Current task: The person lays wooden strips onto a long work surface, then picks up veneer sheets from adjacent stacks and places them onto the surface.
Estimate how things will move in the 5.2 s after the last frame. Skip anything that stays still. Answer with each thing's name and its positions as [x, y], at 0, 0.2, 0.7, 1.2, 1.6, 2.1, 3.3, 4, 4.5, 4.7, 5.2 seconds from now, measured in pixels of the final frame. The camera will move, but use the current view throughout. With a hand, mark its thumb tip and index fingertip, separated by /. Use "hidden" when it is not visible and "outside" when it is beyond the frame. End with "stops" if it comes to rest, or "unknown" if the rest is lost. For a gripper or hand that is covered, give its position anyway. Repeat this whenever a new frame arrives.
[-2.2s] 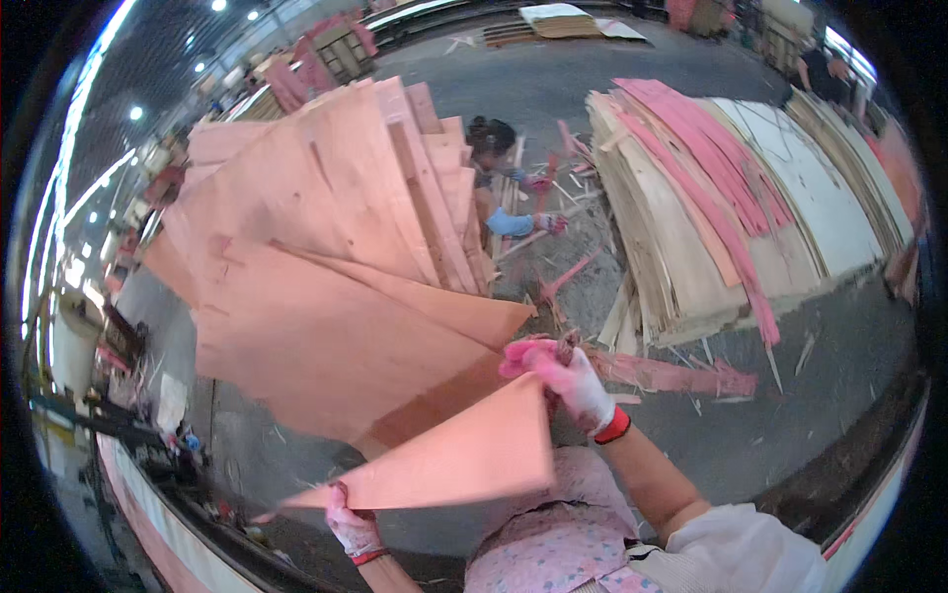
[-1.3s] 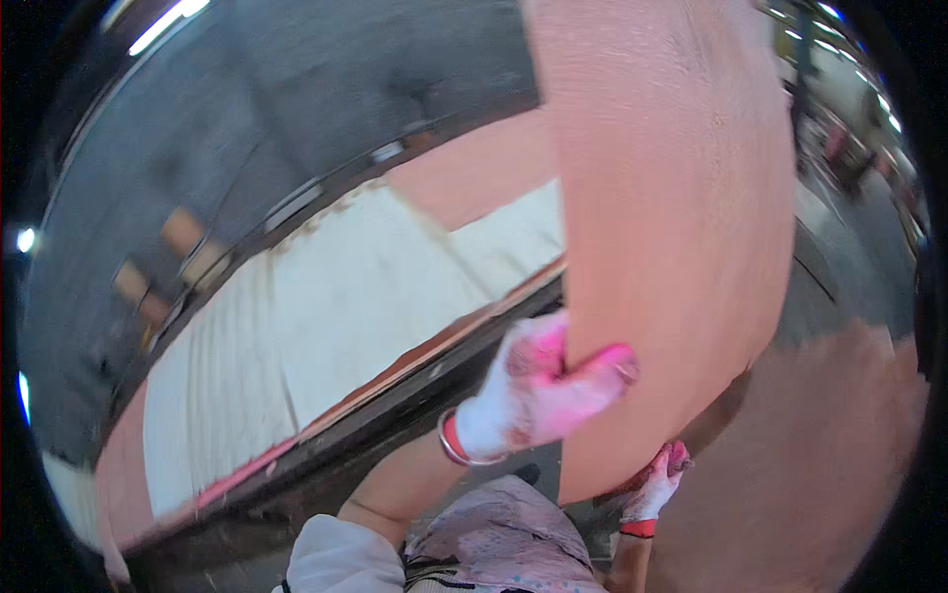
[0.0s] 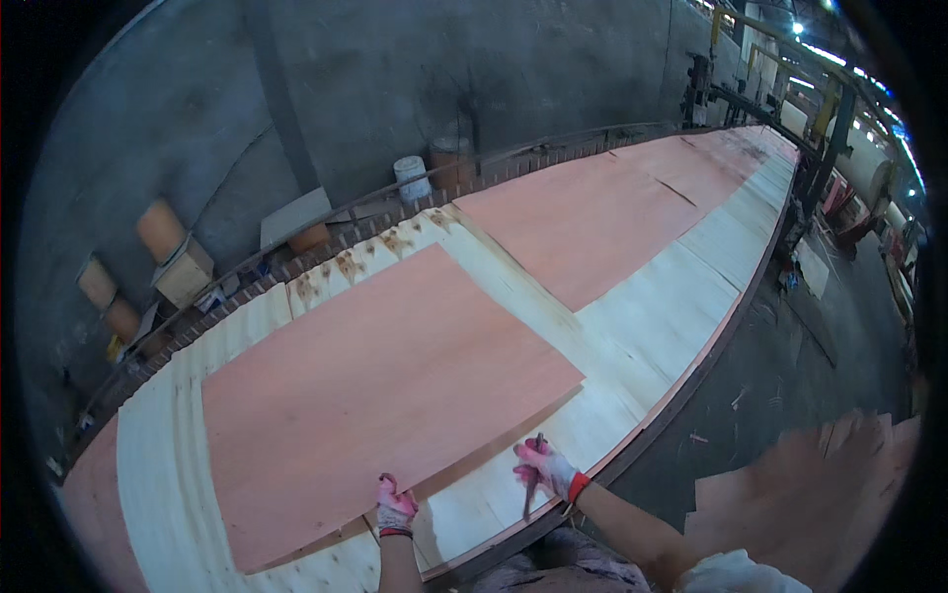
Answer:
pink veneer sheet: [378, 397] [379, 389] [379, 258] [387, 274] [404, 271] [426, 277] [736, 398] hidden hidden hidden hidden
small dark scraper knife: [532, 477] [507, 444] [489, 387] [513, 342] [520, 372] [516, 369] hidden hidden hidden hidden hidden
left hand: [390, 475]/[395, 475] [386, 483]/[397, 481] [321, 531]/[330, 527] [336, 431]/[348, 427] [347, 438]/[360, 435] [343, 440]/[358, 437] [536, 590]/[542, 567] outside outside outside unknown
right hand: [519, 452]/[520, 450] [511, 412]/[511, 418] [471, 370]/[477, 368] [521, 315]/[526, 313] [528, 347]/[529, 347] [533, 339]/[533, 344] outside outside unknown

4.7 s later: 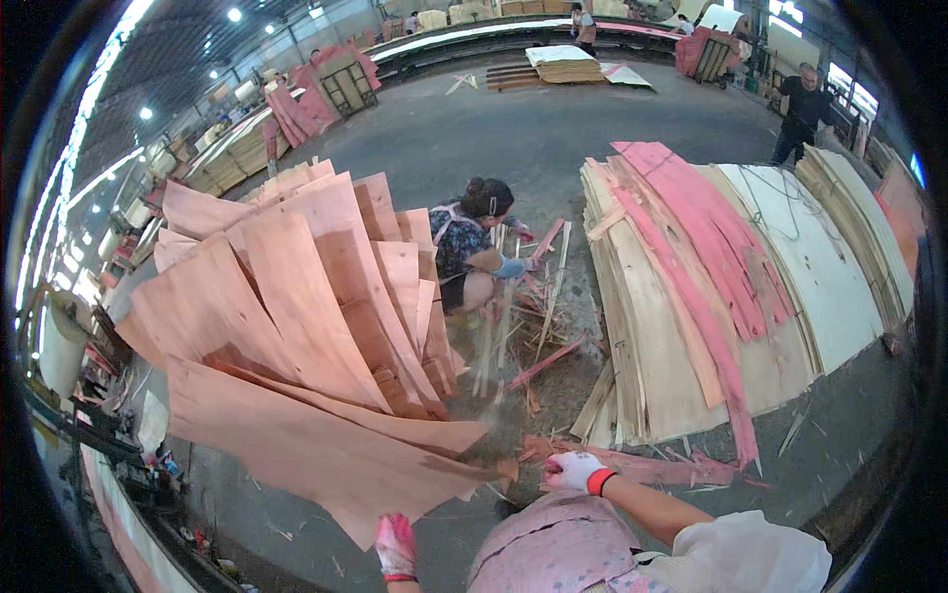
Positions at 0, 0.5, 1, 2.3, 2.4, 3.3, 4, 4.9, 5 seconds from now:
pink veneer sheet: [311, 445] [311, 445] [317, 444] [240, 487] [240, 487] [335, 475] [370, 458] [279, 511] [278, 515]
left hand: [382, 521]/[389, 513] [281, 385]/[268, 402] [253, 369]/[250, 384] [256, 500]/[257, 493] [258, 501]/[259, 493] [297, 524]/[283, 520] [277, 499]/[288, 503] [309, 553]/[314, 545] [323, 565]/[330, 559]
right hand: [549, 479]/[552, 469] [650, 482]/[648, 488] [664, 517]/[663, 519] [654, 473]/[657, 472] [655, 481]/[657, 482] [650, 466]/[650, 469] [643, 486]/[646, 487] [646, 476]/[647, 477] [648, 476]/[649, 477]

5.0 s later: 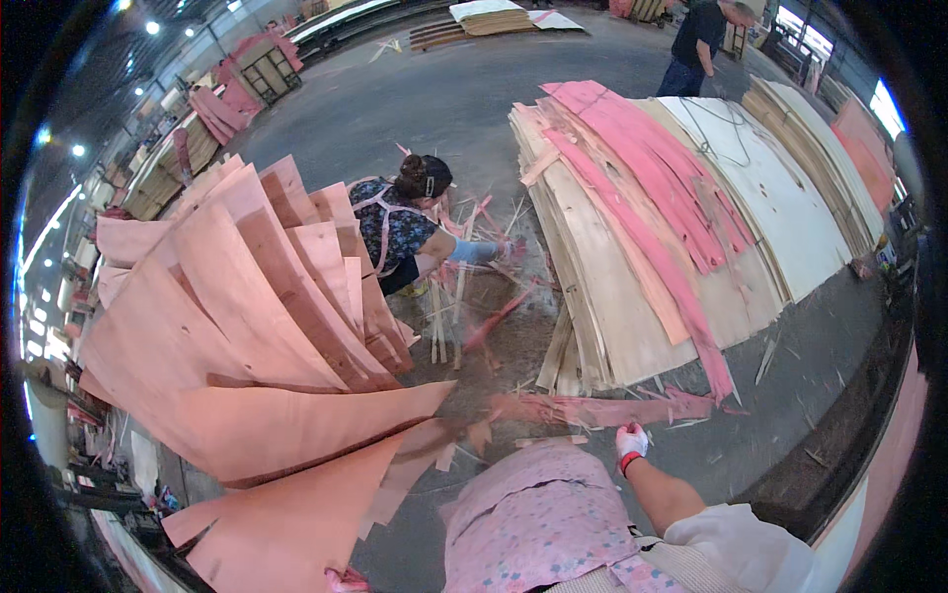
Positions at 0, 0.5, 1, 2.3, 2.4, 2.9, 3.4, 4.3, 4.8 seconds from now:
pink veneer sheet: [274, 526] [269, 542] [304, 551] outside hidden hidden hidden hidden hidden
left hand: [325, 569]/[330, 560] [324, 562]/[327, 555] [395, 583]/[399, 583] outside outside unknown
right hand: [624, 424]/[625, 424] [597, 416]/[600, 411] [589, 406]/[589, 400] [517, 529]/[540, 544] [548, 554]/[566, 575] outside unknown

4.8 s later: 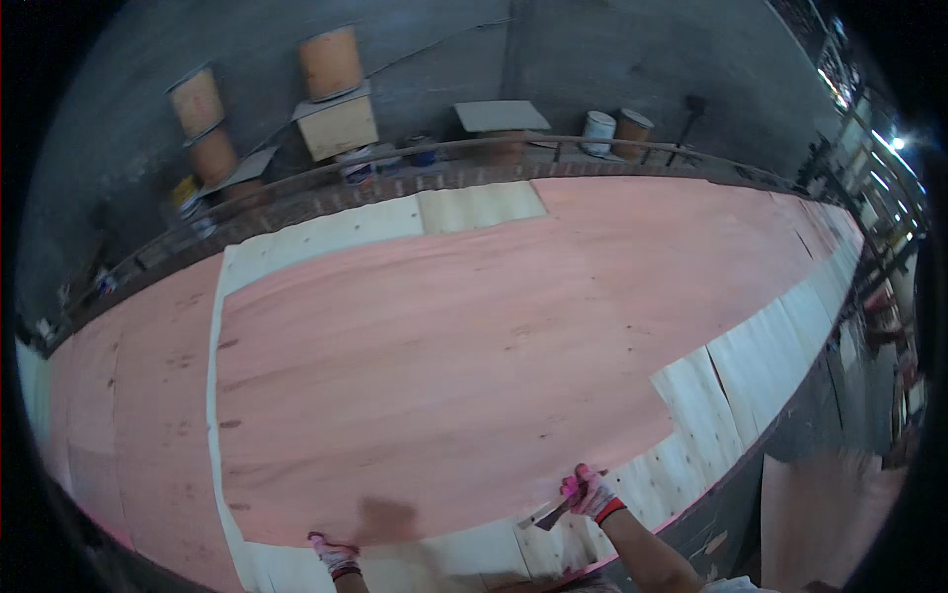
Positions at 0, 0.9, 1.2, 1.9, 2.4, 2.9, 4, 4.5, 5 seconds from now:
pink veneer sheet: [437, 385] [455, 343] [419, 326] [412, 327] [365, 334] [260, 435] stops
small dark scraper knife: [566, 504] [547, 464] [525, 441] [526, 451] [536, 451] [570, 509] hidden hidden hidden
left hand: [314, 528]/[326, 513] [268, 479]/[278, 465] [272, 454]/[283, 446] [280, 463]/[284, 455] [285, 463]/[301, 458] [384, 559]/[396, 560] outside outside outside
right hand: [580, 468]/[585, 476] [549, 432]/[547, 431] [526, 403]/[525, 407] [539, 410]/[533, 415] [545, 402]/[540, 416] [545, 498]/[544, 498] outside outside outside

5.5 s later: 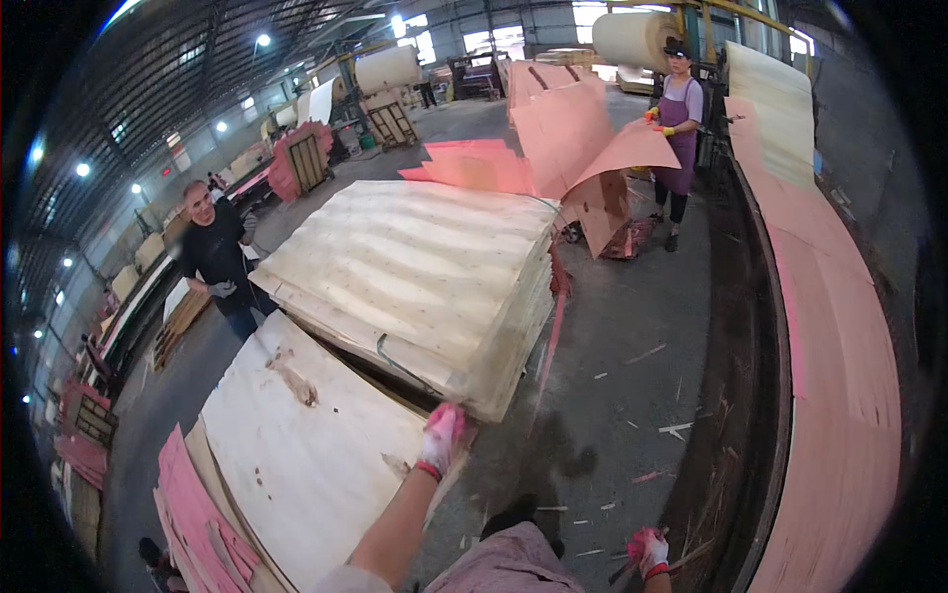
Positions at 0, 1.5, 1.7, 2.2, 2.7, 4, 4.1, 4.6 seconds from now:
cream wavy veneer sheet: [415, 267] [475, 315] [496, 314] [593, 340] [806, 259] [831, 506] [831, 506] [836, 523]
small dark scraper knife: [640, 554] hidden hidden [687, 478] hidden hidden hidden hidden
left hand: [448, 411]/[451, 409] [396, 375]/[422, 372] [443, 380]/[453, 377] [541, 269]/[544, 279] [881, 358]/[877, 344] [797, 415]/[793, 427] [798, 413]/[794, 422] [812, 441]/[803, 445]
right hand: [651, 529]/[646, 534] [652, 421]/[648, 419] [683, 445]/[678, 446] [683, 491]/[696, 474] [722, 504]/[745, 496] [744, 567]/[743, 562] [749, 566]/[748, 561] outside/[756, 590]

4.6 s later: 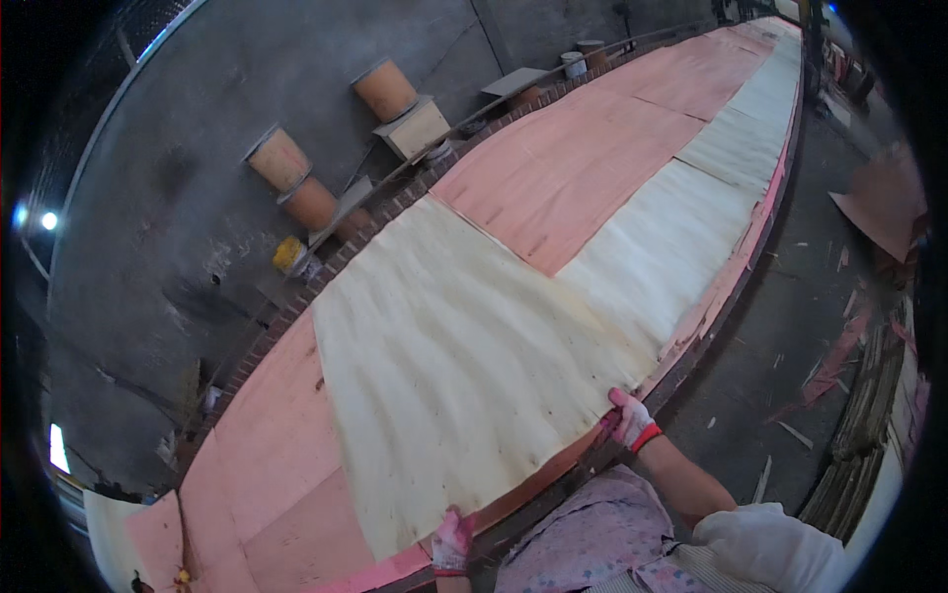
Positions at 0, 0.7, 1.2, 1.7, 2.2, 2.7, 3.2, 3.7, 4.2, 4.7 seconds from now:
cream wavy veneer sheet: [459, 363] [487, 351] [499, 345] [469, 356] [340, 353] [130, 300] [276, 222] [398, 283] [469, 372] [459, 381]
small dark scraper knife: hidden hidden [615, 401] [587, 411] [603, 278] [260, 220] hidden hidden hidden hidden
left hand: [450, 510]/[461, 514] [456, 510]/[472, 516] [422, 505]/[448, 508] [390, 497]/[419, 488] [198, 477]/[209, 432] [139, 533]/[120, 525] [260, 420]/[255, 405] [326, 441]/[333, 426] [411, 527]/[423, 522] [406, 548]/[402, 541]
right hand: [614, 389]/[606, 392] [603, 408]/[601, 412] [601, 402]/[606, 421] [598, 371]/[595, 381] [656, 203]/[619, 177] [209, 287]/[99, 148] [435, 219]/[442, 187] [601, 399]/[603, 412] [592, 406]/[585, 415] [582, 434]/[573, 438]

